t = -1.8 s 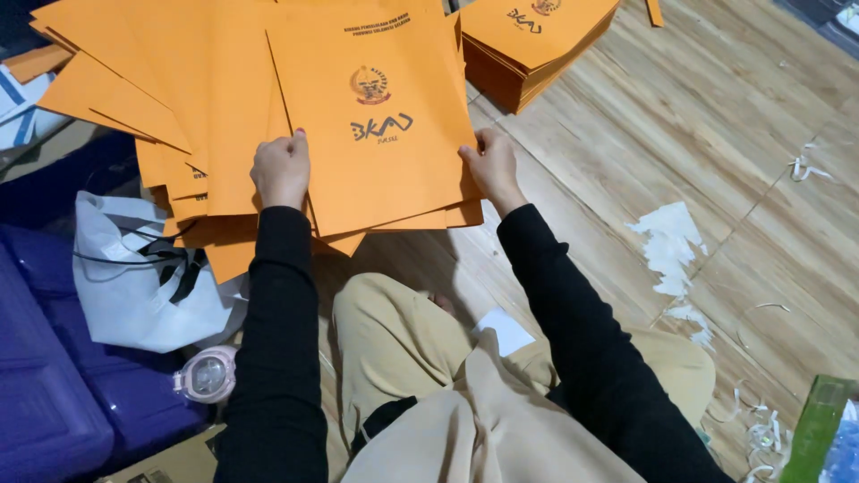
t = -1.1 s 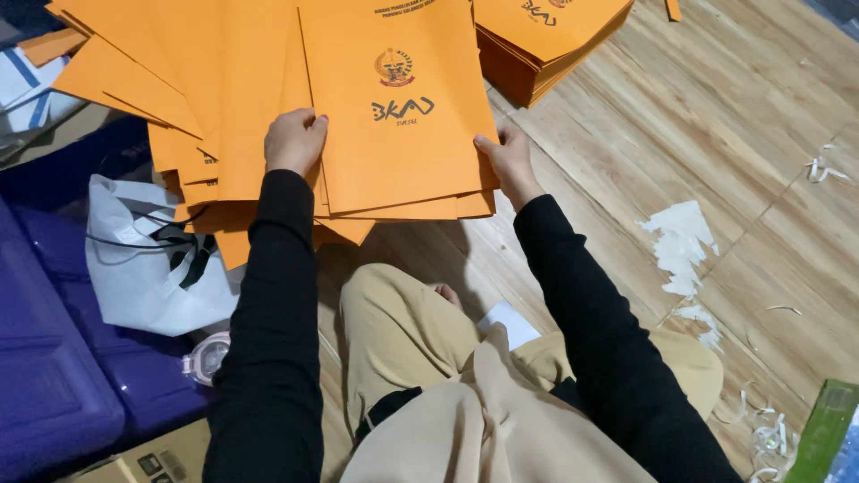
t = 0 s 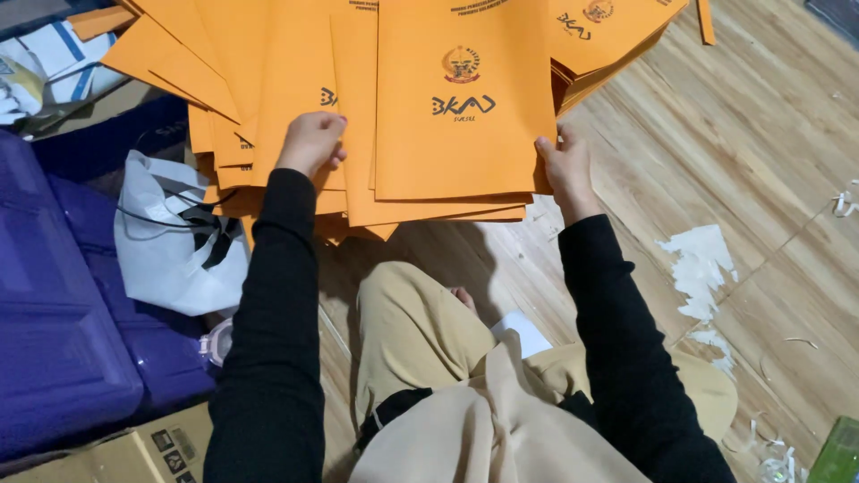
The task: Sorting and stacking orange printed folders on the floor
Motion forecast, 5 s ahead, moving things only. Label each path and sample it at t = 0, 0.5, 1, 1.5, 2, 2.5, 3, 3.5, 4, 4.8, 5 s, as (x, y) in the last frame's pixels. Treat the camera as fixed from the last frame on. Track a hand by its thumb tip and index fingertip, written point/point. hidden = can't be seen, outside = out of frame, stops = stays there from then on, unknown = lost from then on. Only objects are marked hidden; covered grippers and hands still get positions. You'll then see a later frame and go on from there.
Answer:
bunch of orange printed folders: (463, 83) (442, 111) (485, 118) (508, 116) (487, 59) (462, 78) (470, 80) (473, 84) (737, 266) (724, 222) (616, 229)
left hand: (341, 123)/(345, 124) (362, 126)/(357, 129) (324, 130)/(304, 129) (272, 113)/(261, 102) (334, 110)/(334, 95) (377, 120)/(367, 97) (379, 140)/(360, 120) (393, 100)/(378, 84) (602, 239)/(595, 209) (637, 249)/(635, 192) (549, 167)/(549, 105)
right hand: (540, 133)/(546, 124) (518, 164)/(528, 155) (561, 162)/(573, 152) (581, 171)/(590, 162) (543, 119)/(550, 106) (515, 151)/(538, 135) (522, 131)/(539, 99) (525, 136)/(541, 107) (719, 291)/(733, 274) (692, 278)/(705, 272) (644, 281)/(657, 277)

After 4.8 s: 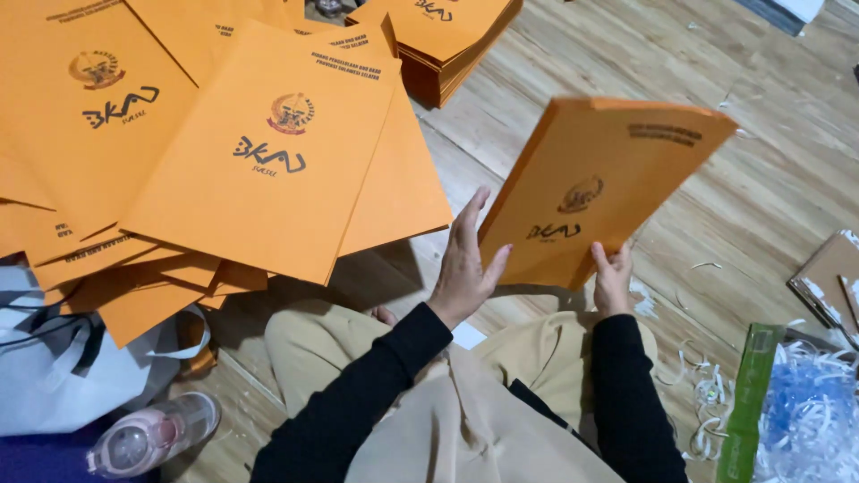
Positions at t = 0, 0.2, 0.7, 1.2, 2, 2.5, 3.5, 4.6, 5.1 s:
bunch of orange printed folders: (591, 190) (523, 204) (562, 231) stops
orange printed folder: (268, 148) (268, 148) (280, 150) (323, 126) (518, 181) (484, 193) stops
orange printed folder: (400, 181) (400, 181) (400, 181) (400, 181) (339, 155) (356, 190) (332, 205) (487, 284) (462, 374)
left hand: (508, 244)/(486, 190) (404, 180)/(376, 120) (238, 188)/(167, 165) (225, 129)/(183, 120) (329, 267)/(357, 222) (343, 305)/(378, 280) (407, 340)/(397, 284) (393, 304)/(382, 290) (359, 348)/(352, 330)
right hand: (593, 240)/(604, 231) (562, 248)/(573, 240) (392, 215)/(395, 219) (399, 211)/(400, 197) (491, 167)/(539, 138) (438, 99)/(421, 107) (394, 128)/(404, 113) (549, 255)/(568, 216) (490, 347)/(495, 333)

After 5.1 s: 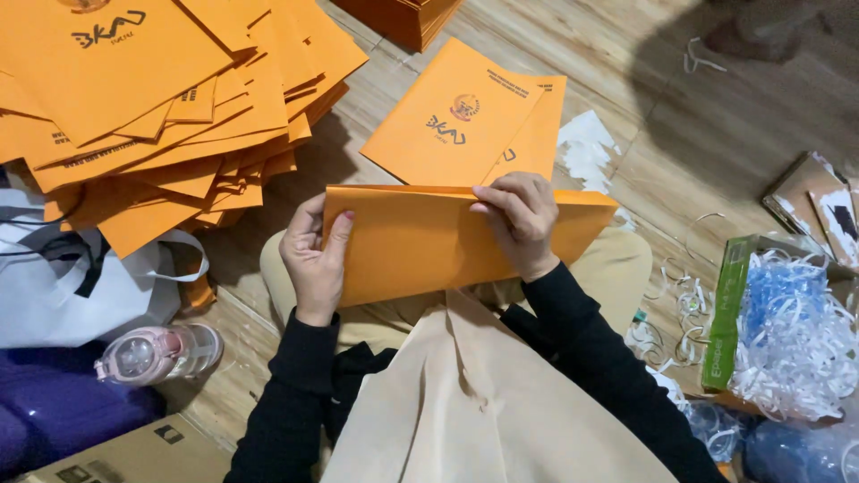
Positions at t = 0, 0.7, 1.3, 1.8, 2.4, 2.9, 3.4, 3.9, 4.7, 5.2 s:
bunch of orange printed folders: (537, 134) (537, 134) (537, 134) (537, 134) (537, 134) (537, 134) (537, 134) (504, 81) outside (574, 16)
orange printed folder: (450, 241) (437, 202) (449, 179) (495, 146) (507, 133) (518, 51) (446, 146) (495, 147) (493, 103) (496, 126)
left hand: (349, 213)/(342, 196) (377, 165)/(364, 152) (425, 137)/(422, 137) (415, 136)/(406, 133) (417, 128)/(403, 140) (512, 172)/(510, 142) (396, 139)/(378, 132) (442, 141)/(420, 130) (446, 99)/(430, 82) (428, 106)/(427, 97)
right hand: (473, 204)/(477, 191) (493, 163)/(494, 170) (533, 135)/(532, 140) (600, 121)/(589, 95) (666, 56)/(661, 87) (513, 115)/(524, 114) (483, 170)/(501, 172) (544, 166)/(557, 157) (564, 120)/(572, 108) (573, 130)/(575, 120)

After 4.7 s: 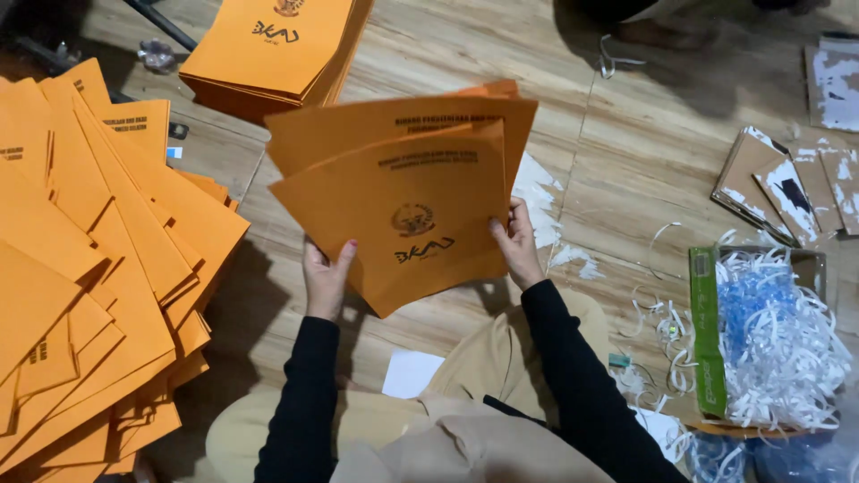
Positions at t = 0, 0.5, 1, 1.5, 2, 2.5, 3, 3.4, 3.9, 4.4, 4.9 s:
bunch of orange printed folders: (409, 201) (457, 294) (418, 238) (434, 225) (416, 238) (398, 228) (396, 220) (396, 224) (398, 222) (414, 245) (421, 232)
orange printed folder: (409, 221) (418, 243) (399, 223) (397, 218) (394, 218) (393, 218) (394, 218) (395, 218) (393, 224) (404, 250) (411, 229)
small green lighter-like tool: (619, 360) (619, 360) (619, 360) (619, 360) (619, 351) (402, 281) (495, 213) (383, 330) (454, 311) (523, 291) (523, 291)
left hand: (356, 237)/(333, 220) (339, 245)/(335, 234) (440, 297)/(434, 260) (407, 301)/(412, 275) (407, 304)/(404, 275) (411, 317)/(392, 279) (404, 308)/(391, 279) (382, 288)/(390, 279) (350, 228)/(335, 200) (351, 232)/(330, 230) (346, 281)/(338, 259)
right hand: (491, 217)/(496, 201) (504, 235)/(502, 223) (452, 251)/(454, 261) (558, 259)/(550, 259) (624, 362)/(637, 353) (404, 292)/(393, 275) (499, 229)/(493, 210) (391, 349)/(380, 339) (497, 275)/(505, 265) (442, 275)/(469, 281) (494, 257)/(507, 231)

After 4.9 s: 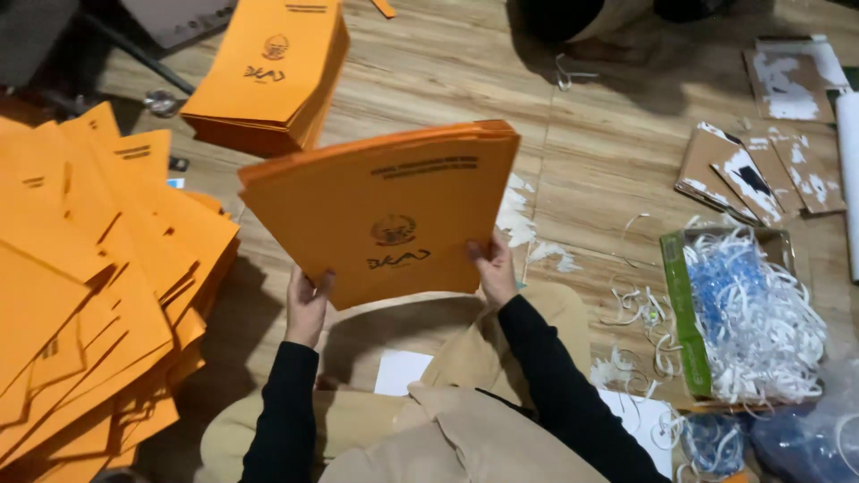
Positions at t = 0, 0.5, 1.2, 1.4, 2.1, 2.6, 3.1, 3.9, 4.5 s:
bunch of orange printed folders: (389, 215) (411, 283) (420, 292) (418, 291) (428, 272) (380, 217) (371, 246) stops
orange printed folder: (389, 225) (415, 288) (424, 293) (422, 292) (428, 277) (384, 214) (377, 240) stops
orange printed folder: (34, 275) (34, 275) (34, 275) (34, 275) (34, 275) (34, 275) (34, 275) outside (79, 348)
left hand: (330, 273)/(322, 253) (342, 314)/(299, 290) (350, 323)/(303, 301) (351, 321)/(305, 300) (343, 314)/(321, 293) (276, 288)/(234, 262) (67, 338)/outside (77, 330)/(26, 328) (225, 393)/(219, 364)
right hand: (465, 243)/(475, 218) (475, 267)/(482, 251) (478, 272)/(481, 258) (473, 273)/(475, 259) (473, 268)/(478, 249) (440, 253)/(445, 238) (261, 238)/(260, 232) (70, 278)/(109, 259) (213, 313)/(236, 315)

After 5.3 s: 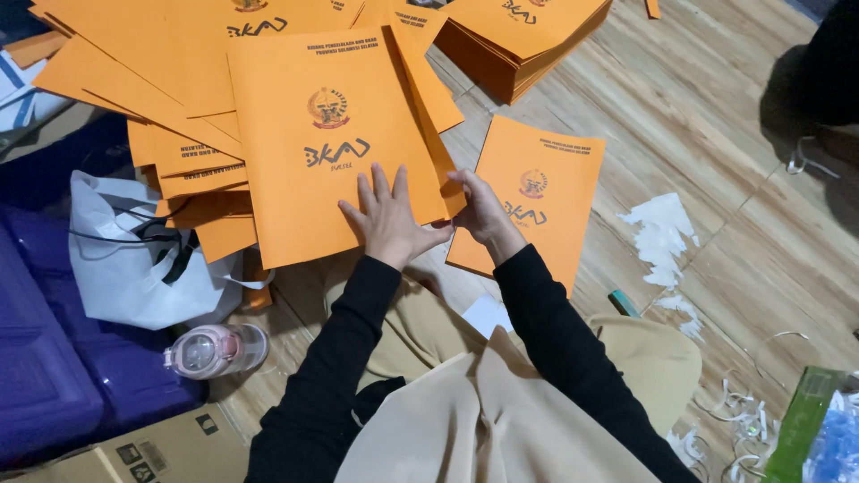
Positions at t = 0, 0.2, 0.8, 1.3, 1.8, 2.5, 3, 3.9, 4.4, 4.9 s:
orange printed folder: (338, 141) (338, 140) (339, 144) (322, 132) (338, 141) (526, 205) (529, 188) hidden hidden hidden
orange printed folder: (255, 20) (255, 20) (255, 20) (255, 20) (255, 20) (254, 16) (382, 92) (531, 200) (530, 191) hidden
orange printed folder: hidden hidden hidden hidden hidden (147, 60) (147, 60) (219, 38) (293, 17) (541, 155)
left hand: (455, 233)/(401, 171) (451, 225)/(404, 172) (406, 191)/(402, 191) (409, 214)/(406, 212) (432, 251)/(411, 196) (340, 94)/(321, 56) (444, 185)/(441, 188) (234, 103)/(167, 108) (221, 50)/(209, 30) (278, 79)/(247, 55)
right hand: (451, 170)/(437, 180) (451, 171)/(442, 182) (447, 178)/(429, 191) (414, 191)/(419, 203) (432, 178)/(428, 171) (578, 261)/(576, 265) (543, 153)/(485, 174) (591, 249)/(590, 250) (576, 188)/(566, 190) (574, 212)/(577, 200)

